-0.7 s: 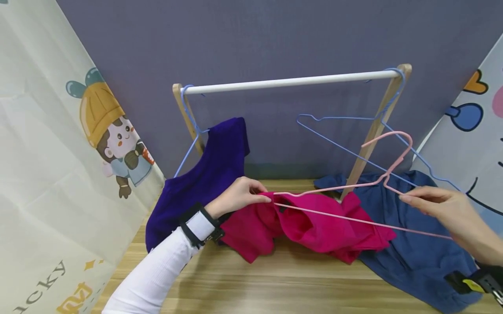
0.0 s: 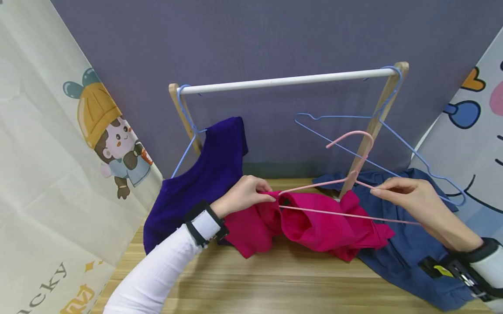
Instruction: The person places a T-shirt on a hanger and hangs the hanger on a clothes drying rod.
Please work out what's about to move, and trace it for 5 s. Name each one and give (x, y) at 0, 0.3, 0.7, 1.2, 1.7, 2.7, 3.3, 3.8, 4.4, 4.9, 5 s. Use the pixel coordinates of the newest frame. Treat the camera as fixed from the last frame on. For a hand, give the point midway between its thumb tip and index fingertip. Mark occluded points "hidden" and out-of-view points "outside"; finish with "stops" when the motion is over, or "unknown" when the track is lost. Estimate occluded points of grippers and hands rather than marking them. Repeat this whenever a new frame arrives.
pink wire hanger: (351, 184) (339, 184) (318, 187) (297, 189) (291, 184) (280, 181) (272, 182) (265, 186) (256, 190) (254, 194) (256, 195)
left hand: (276, 200) (279, 202) (284, 202) (291, 202) (292, 192) (281, 187) (273, 188) (268, 193) (258, 199) (258, 202) (259, 203)
right hand: (378, 192) (366, 192) (345, 195) (323, 199) (316, 195) (307, 243) (331, 237) (356, 223) (365, 212) (360, 213) (360, 213)

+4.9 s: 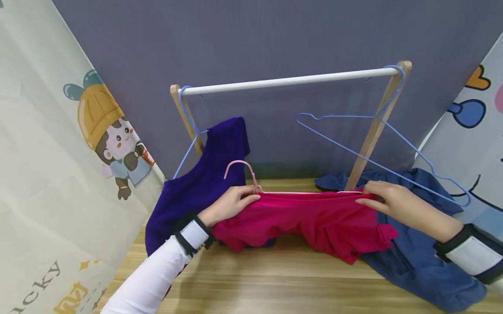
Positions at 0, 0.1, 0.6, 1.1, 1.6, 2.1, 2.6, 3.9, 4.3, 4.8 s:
magenta T-shirt: (305, 218) (305, 218) (311, 218) (313, 219) (312, 220) (313, 221) (315, 219) (305, 241) (296, 236) (267, 222)
pink wire hanger: (259, 190) (261, 191) (280, 194) (284, 186) (284, 186) (292, 183) (307, 180) (287, 189) (275, 168) (257, 123)
left hand: (263, 198) (265, 198) (280, 200) (286, 192) (285, 191) (279, 196) (268, 192) (262, 169) (251, 177) (246, 184)
right hand: (365, 205) (365, 205) (352, 198) (325, 198) (330, 197) (345, 197) (359, 208) (328, 275) (304, 251) (270, 200)

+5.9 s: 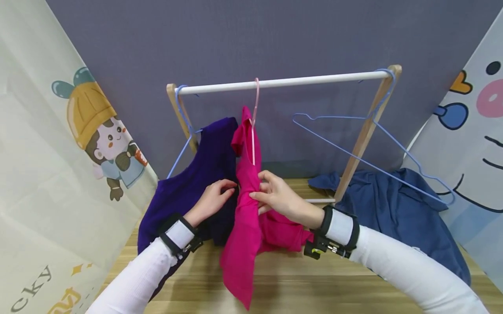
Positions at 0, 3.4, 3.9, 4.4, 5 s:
magenta T-shirt: (248, 214) (231, 204) stops
pink wire hanger: (253, 126) (224, 130) stops
slate blue T-shirt: (401, 218) (403, 229) (403, 233) (395, 247) (380, 241)
left hand: (236, 188) (333, 225) (313, 222) (304, 221) (299, 217)
right hand: (253, 190) (373, 253) (373, 250) (365, 229) (358, 202)

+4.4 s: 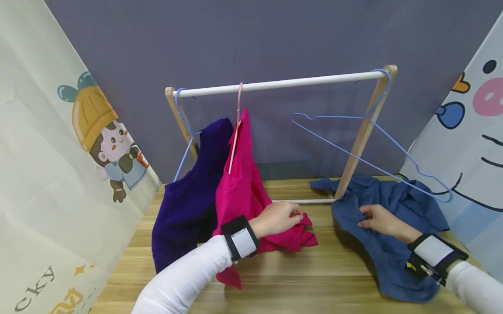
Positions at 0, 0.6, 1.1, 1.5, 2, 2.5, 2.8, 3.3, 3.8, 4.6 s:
slate blue T-shirt: (393, 240) (380, 234) (371, 232) (354, 235) (345, 238) (340, 243) (346, 256) (350, 239) (351, 236) (330, 227)
left hand: (306, 218) (300, 214) (301, 200) (306, 192) (304, 198) (298, 192) (294, 187) (289, 183) (292, 184) (267, 172)
right hand: (364, 225) (357, 198) (345, 190) (327, 189) (311, 196) (312, 202) (313, 228) (300, 239) (303, 220) (332, 200)

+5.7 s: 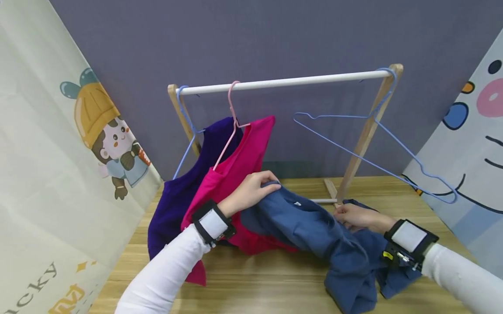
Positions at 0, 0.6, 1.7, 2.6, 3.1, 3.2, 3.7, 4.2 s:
light blue wire hanger: (373, 123) (373, 123) (380, 110) (397, 173) (385, 184) (383, 183) (378, 183) (364, 183)
left hand: (282, 186) (288, 191) (283, 200) (275, 203) (277, 203) (277, 204) (280, 206) (282, 220)
right hand: (336, 222) (384, 155) (417, 130) (444, 183) (429, 191) (428, 191) (422, 188) (406, 187)

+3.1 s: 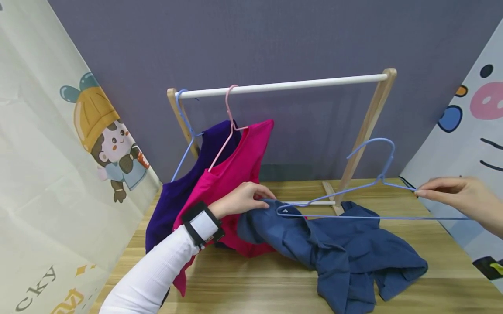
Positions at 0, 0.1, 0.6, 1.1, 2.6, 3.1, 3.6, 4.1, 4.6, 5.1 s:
light blue wire hanger: (380, 185) (378, 185) (374, 184) (360, 185) (326, 203) (318, 195) (317, 190) (311, 181) (310, 182) (296, 184)
left hand: (275, 205) (275, 206) (278, 208) (280, 221) (298, 212) (311, 201) (317, 194) (311, 188) (309, 188) (298, 193)
right hand: (424, 192) (423, 192) (417, 189) (401, 188) (360, 214) (354, 207) (352, 202) (327, 233) (331, 238) (357, 240)

